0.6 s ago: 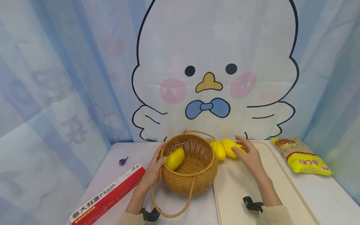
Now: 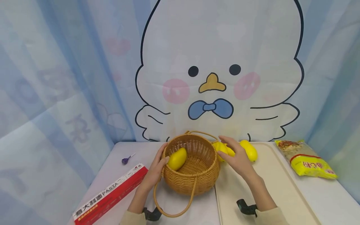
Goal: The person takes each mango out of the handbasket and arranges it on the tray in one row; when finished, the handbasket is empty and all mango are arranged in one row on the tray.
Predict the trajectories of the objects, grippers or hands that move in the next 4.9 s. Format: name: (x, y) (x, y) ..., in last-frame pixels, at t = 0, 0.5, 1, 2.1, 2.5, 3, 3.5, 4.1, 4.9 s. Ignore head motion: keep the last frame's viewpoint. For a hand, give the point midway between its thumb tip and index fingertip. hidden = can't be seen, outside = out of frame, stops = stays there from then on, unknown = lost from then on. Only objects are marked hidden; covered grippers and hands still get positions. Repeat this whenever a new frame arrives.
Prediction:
yellow mango: (177, 159) (177, 159) (177, 159) (177, 160) (178, 161) (183, 165) (183, 166) (183, 168) (182, 155)
right hand: (219, 144) (205, 146) (190, 152) (181, 156) (181, 160) (185, 160) (186, 160) (187, 165) (184, 154)

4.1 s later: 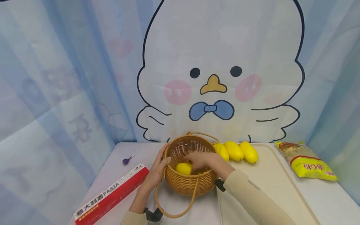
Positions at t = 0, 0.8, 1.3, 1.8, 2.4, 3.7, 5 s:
yellow mango: (184, 169) (183, 156) (190, 150) (204, 139) (229, 132) (264, 145) (267, 154)
right hand: (188, 166) (185, 154) (191, 149) (204, 138) (229, 131) (263, 142) (270, 147)

